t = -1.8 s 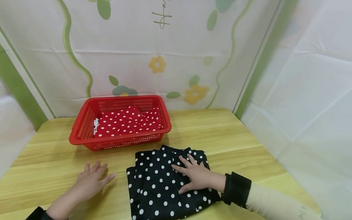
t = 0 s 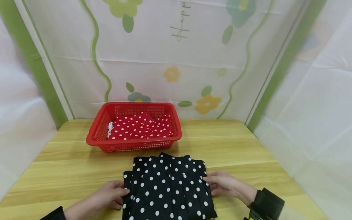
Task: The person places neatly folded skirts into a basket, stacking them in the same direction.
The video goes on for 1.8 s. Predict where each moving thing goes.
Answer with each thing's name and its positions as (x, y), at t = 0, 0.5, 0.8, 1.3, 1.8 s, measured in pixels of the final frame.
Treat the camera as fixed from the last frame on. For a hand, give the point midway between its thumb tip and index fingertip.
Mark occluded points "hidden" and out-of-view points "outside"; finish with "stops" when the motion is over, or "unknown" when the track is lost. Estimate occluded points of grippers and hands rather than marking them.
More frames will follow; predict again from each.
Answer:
folded black polka-dot skirt: (168, 190) (169, 189) (173, 187) (177, 174) (168, 153)
left hand: (127, 192) (127, 189) (126, 184) (127, 162) (121, 145)
right hand: (202, 182) (205, 181) (211, 175) (217, 155) (207, 140)

